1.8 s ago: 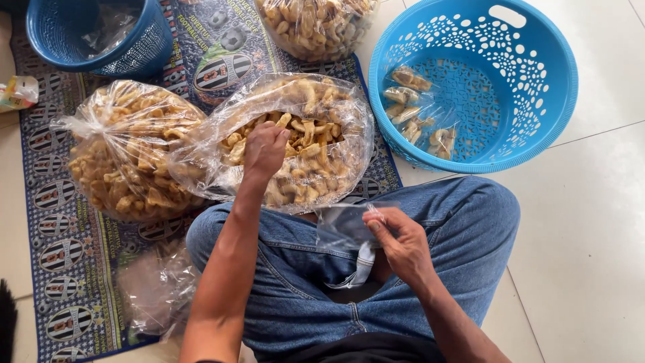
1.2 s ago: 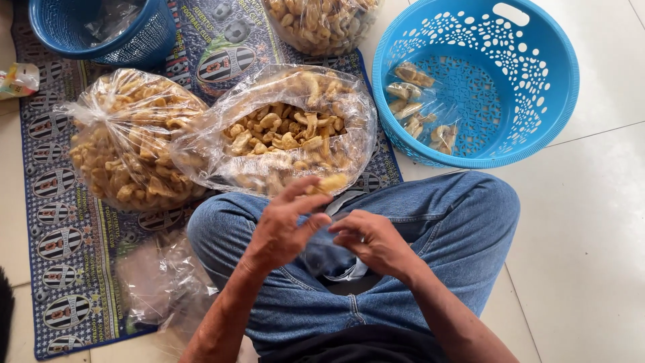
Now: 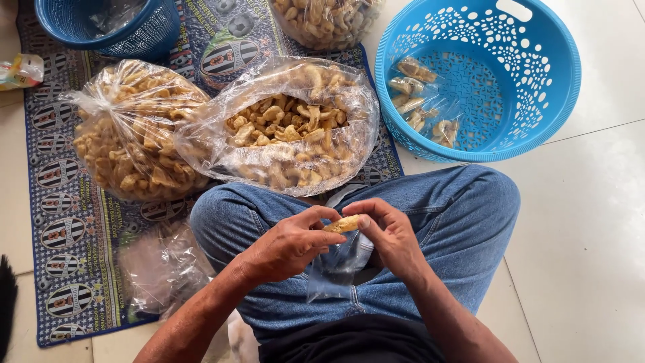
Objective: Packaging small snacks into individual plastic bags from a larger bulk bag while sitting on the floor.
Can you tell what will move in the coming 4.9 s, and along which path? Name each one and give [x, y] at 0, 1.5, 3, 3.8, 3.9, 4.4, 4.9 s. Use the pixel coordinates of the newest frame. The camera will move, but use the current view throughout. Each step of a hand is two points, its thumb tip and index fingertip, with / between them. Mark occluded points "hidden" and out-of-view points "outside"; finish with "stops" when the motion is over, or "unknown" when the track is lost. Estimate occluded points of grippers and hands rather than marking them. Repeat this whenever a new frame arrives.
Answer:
small clear plastic bag: [335, 268] [336, 243] [344, 200] [343, 210] [340, 217] [365, 198] [371, 192]
long golden snack piece: [343, 224] [336, 239] [331, 212] [324, 224] [321, 233] [348, 210] [352, 204]
left hand: [327, 247]/[344, 241] [325, 223]/[336, 230] [322, 209]/[309, 188] [312, 220]/[306, 199] [314, 229]/[306, 205] [279, 125]/[281, 123] [268, 129]/[279, 119]
right hand: [358, 220]/[347, 210] [347, 233]/[338, 231] [351, 219]/[359, 219] [340, 246]/[348, 221] [341, 246]/[340, 232] [369, 224]/[367, 212] [373, 217]/[371, 206]

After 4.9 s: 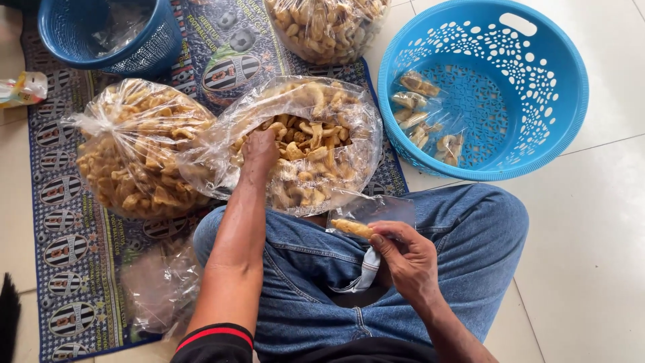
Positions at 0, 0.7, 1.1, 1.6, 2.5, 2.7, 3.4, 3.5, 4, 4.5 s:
small clear plastic bag: [371, 216] [359, 208] [322, 200] [327, 212] [322, 226] [322, 221] [321, 219] [322, 220] [318, 223] [321, 228]
long golden snack piece: [352, 228] [343, 223] [313, 217] [320, 225] [310, 228] [311, 229] [292, 216] [292, 216] [294, 218] [299, 218]
small curled snack piece: hidden hidden hidden hidden [342, 228] [335, 222] [323, 221] stops
left hand: [266, 144]/[278, 132] [285, 151]/[281, 142] [331, 230]/[324, 212] [297, 210]/[302, 202] [287, 212]/[295, 203] [289, 215]/[296, 206] [297, 219]/[301, 201] [298, 220]/[302, 202] [309, 225]/[310, 208] [314, 226]/[313, 210]
right hand: [373, 241]/[371, 230] [366, 229]/[368, 223] [335, 224]/[336, 217] [338, 237]/[341, 219] [347, 241]/[349, 231] [352, 239]/[349, 230] [333, 239]/[342, 233] [339, 236]/[360, 226] [324, 236]/[339, 226] [330, 238]/[332, 231]

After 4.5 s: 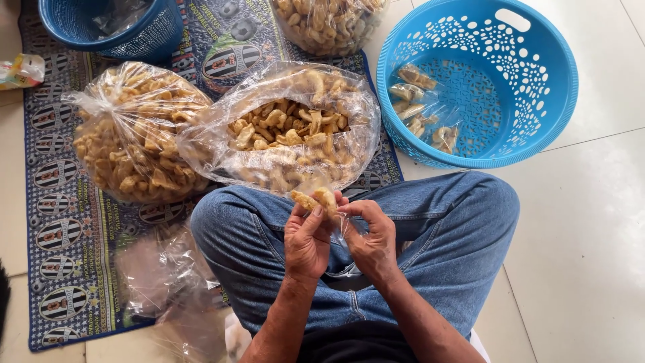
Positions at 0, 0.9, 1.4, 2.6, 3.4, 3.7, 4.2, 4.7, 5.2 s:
small clear plastic bag: [324, 209] [328, 213] [341, 219] [370, 221] [397, 213] [395, 216] [389, 210] [363, 201] [370, 200]
long golden snack piece: [302, 200] [307, 207] [325, 221] [348, 230] [375, 223] [373, 223] [370, 221] [347, 227] [348, 218]
small curled snack piece: [324, 199] [306, 201] [318, 208] [351, 219] [375, 214] [372, 215] [368, 212] [340, 218] [344, 207]
ring-shaped snack piece: hidden hidden hidden hidden hidden hidden hidden [346, 186] [364, 185]
left hand: [317, 208]/[316, 193] [323, 208]/[315, 199] [331, 217]/[329, 199] [338, 217]/[334, 213] [278, 112]/[278, 124] [274, 118]/[274, 123] [286, 129]/[279, 116] [341, 184]/[344, 162] [307, 181]/[318, 170]
right hand: [334, 217]/[336, 209] [350, 216]/[352, 212] [352, 230]/[367, 210] [349, 222]/[359, 208] [386, 217]/[386, 210] [383, 219]/[384, 211] [377, 211]/[377, 206] [348, 200]/[351, 200] [355, 197]/[356, 194]

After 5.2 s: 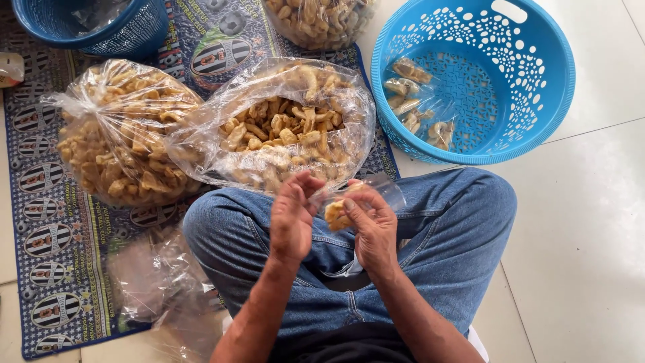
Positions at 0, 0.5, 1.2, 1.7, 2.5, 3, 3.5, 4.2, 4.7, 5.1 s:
small clear plastic bag: [361, 202] [334, 211] [314, 209] [320, 217] [323, 212] [325, 211] [317, 213] [319, 214] [326, 217] [332, 221]
long golden snack piece: [340, 222] [315, 219] [296, 220] [303, 224] [306, 223] [305, 221] [300, 225] [301, 225] [308, 229] [318, 234]
small curled snack piece: [335, 210] [309, 205] [292, 205] [298, 208] [302, 207] [301, 207] [294, 211] [296, 210] [304, 215] [316, 221]
ring-shaped snack piece: [355, 187] [388, 212] [376, 214] [355, 220] [362, 215] [359, 219] [383, 220] [359, 219] [352, 221] [352, 220]
left hand: [296, 185]/[307, 172] [291, 198]/[296, 194] [275, 194]/[281, 187] [281, 198]/[286, 188] [287, 198]/[289, 190] [284, 199]/[286, 191] [275, 201]/[280, 191] [278, 202]/[284, 192] [289, 205]/[291, 195] [303, 214]/[299, 202]
right hand: [346, 199]/[346, 196] [384, 204]/[379, 193] [375, 225]/[374, 192] [356, 232]/[359, 207] [364, 229]/[367, 194] [363, 231]/[368, 207] [391, 225]/[384, 202] [355, 231]/[364, 207] [355, 223]/[359, 213] [355, 222]/[371, 210]

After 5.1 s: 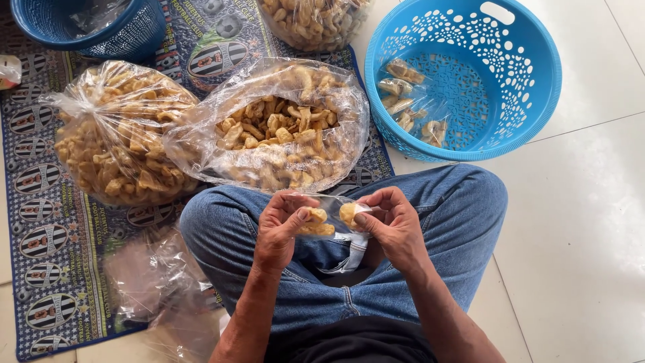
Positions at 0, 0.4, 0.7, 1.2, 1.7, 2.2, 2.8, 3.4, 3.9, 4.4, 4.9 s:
long golden snack piece: [317, 229] [323, 227] [325, 226] [328, 234] [331, 233] [330, 240] [324, 244] [320, 244] [325, 239] [326, 246] [321, 237]
small curled snack piece: [315, 216] [318, 211] [319, 212] [320, 220] [318, 219] [324, 227] [318, 232] [317, 232] [319, 227] [318, 235] [306, 229]
ring-shaped snack piece: [351, 214] [349, 205] [348, 204] [340, 207] [338, 207] [339, 210] [328, 212] [323, 212] [324, 211] [315, 216] [304, 210]
left hand: [303, 208]/[299, 197] [309, 209]/[304, 198] [310, 210]/[305, 199] [322, 221]/[314, 196] [323, 218]/[318, 196] [319, 216]/[308, 206] [316, 211]/[316, 197] [319, 207]/[319, 190] [327, 223]/[319, 197] [329, 223]/[318, 198] [310, 209]/[303, 193]
right hand: [354, 215]/[369, 204] [374, 205]/[372, 192] [352, 229]/[360, 205] [344, 225]/[349, 196] [338, 219]/[351, 208] [339, 223]/[351, 210] [335, 225]/[335, 208] [327, 233]/[327, 207] [331, 227]/[338, 208] [333, 232]/[326, 217] [347, 218]/[352, 222]

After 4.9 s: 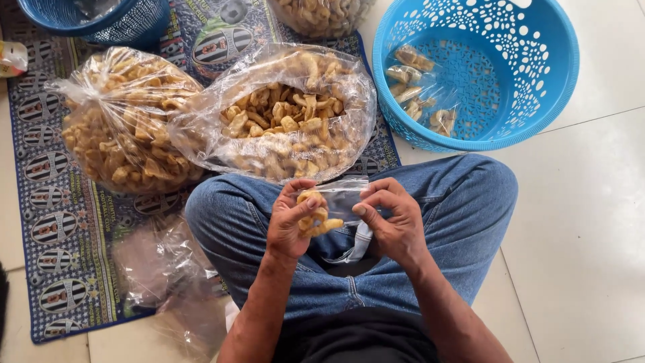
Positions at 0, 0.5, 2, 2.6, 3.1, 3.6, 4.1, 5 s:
small clear plastic bag: [333, 204] [356, 192] [339, 200] [338, 199] [326, 197] [319, 196] [331, 205] [321, 199]
long golden snack piece: [326, 227] [348, 214] [338, 215] [339, 215] [328, 207] [322, 207] [319, 220] [311, 220]
small curled snack piece: [311, 219] [337, 203] [326, 205] [327, 207] [316, 200] [309, 201] [309, 210] [306, 207]
ring-shaped snack piece: [310, 200] [336, 186] [319, 200] [319, 193] [307, 191] [301, 189] [305, 195] [304, 189]
chunky curved snack piece: hidden hidden [350, 181] [355, 178] [376, 231] [372, 229] [391, 194] [404, 176]
left hand: [316, 199]/[309, 182] [297, 159]/[313, 152] [336, 185]/[341, 156] [311, 200]/[312, 185] [301, 202]/[299, 180] [296, 200]/[294, 178] [296, 200]/[299, 183] [296, 195]/[297, 178]
right hand: [353, 207]/[358, 212] [365, 189]/[369, 188] [343, 198]/[346, 200] [350, 193]/[355, 187] [363, 242]/[354, 187] [357, 239]/[350, 193] [363, 197]/[362, 193] [381, 180]/[377, 165]

